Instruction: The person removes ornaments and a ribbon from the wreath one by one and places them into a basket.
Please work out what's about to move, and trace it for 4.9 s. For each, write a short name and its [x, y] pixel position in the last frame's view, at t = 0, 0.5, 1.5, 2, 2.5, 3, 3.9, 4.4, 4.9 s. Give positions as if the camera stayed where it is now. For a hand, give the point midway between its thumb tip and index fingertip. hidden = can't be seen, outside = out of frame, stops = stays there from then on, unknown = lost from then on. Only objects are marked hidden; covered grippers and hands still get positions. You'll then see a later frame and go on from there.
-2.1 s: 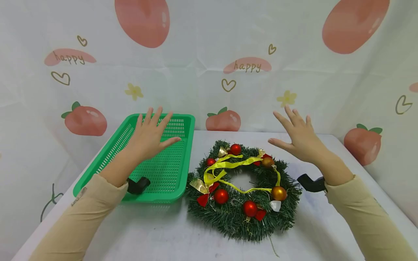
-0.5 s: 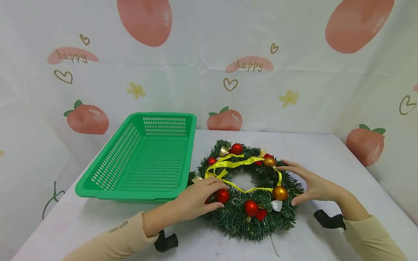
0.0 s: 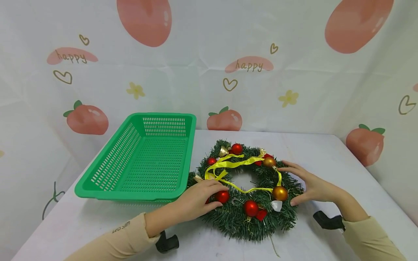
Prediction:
red ball ornament: [222, 196] [223, 195] [206, 166] [188, 148] [172, 137] [162, 133] [154, 140] [154, 146] [135, 155]
left hand: [224, 198] [225, 197] [205, 168] [187, 151] [171, 139] [160, 135] [152, 141] [149, 136] [159, 133]

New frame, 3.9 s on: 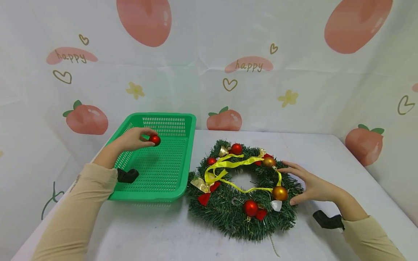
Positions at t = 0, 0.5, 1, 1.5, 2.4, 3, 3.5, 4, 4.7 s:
red ball ornament: [154, 140] [154, 146] [134, 155] stops
red ball ornament: [212, 162] [212, 162] [212, 162] [212, 162] [212, 162] [212, 162] [212, 159] [213, 157] [212, 146]
left hand: [152, 141] [149, 136] [159, 133] [187, 141] [223, 141] [219, 157] [216, 163] [214, 162] [215, 149]

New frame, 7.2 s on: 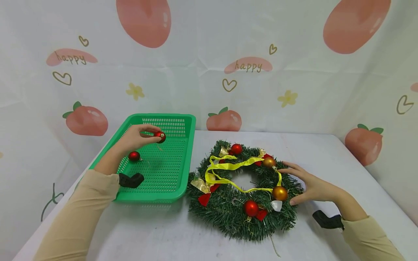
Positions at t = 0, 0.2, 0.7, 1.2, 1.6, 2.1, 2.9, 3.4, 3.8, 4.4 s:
red ball ornament: [160, 137] [158, 137] [154, 138] [168, 147] stops
left hand: [158, 135] [156, 134] [152, 136] [151, 135] [163, 130] [202, 142] [234, 137] [239, 144] stops

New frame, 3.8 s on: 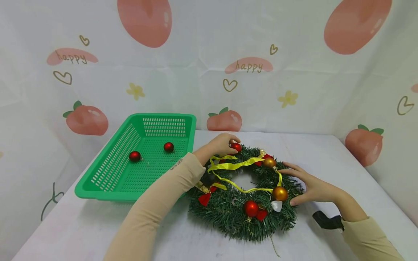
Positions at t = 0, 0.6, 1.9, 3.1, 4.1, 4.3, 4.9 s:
red ball ornament: [236, 148] [237, 145] [220, 142] [171, 132] [157, 136] [155, 137] [151, 152]
left hand: [238, 148] [239, 146] [219, 142] [169, 131] [153, 135] [151, 136] [162, 130]

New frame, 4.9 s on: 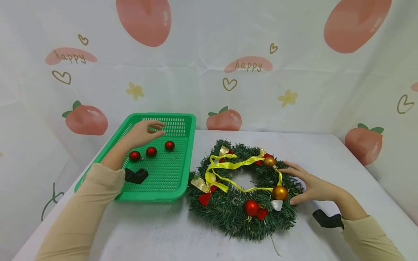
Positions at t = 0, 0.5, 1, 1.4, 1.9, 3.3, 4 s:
red ball ornament: [251, 207] [251, 207] [251, 207] [251, 207] [252, 208] [240, 189] [226, 176]
left hand: [162, 130] [210, 160] [238, 193] [251, 205] [255, 210] [242, 192] [227, 179]

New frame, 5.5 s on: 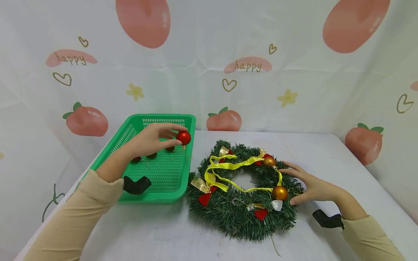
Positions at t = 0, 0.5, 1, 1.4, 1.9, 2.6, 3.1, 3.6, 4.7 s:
red ball ornament: [184, 138] [173, 132] [166, 131] [163, 131] [161, 131] [141, 145] stops
left hand: [180, 138] [169, 132] [163, 131] [161, 130] [159, 130] [163, 124] [207, 142] [247, 181] [285, 196]

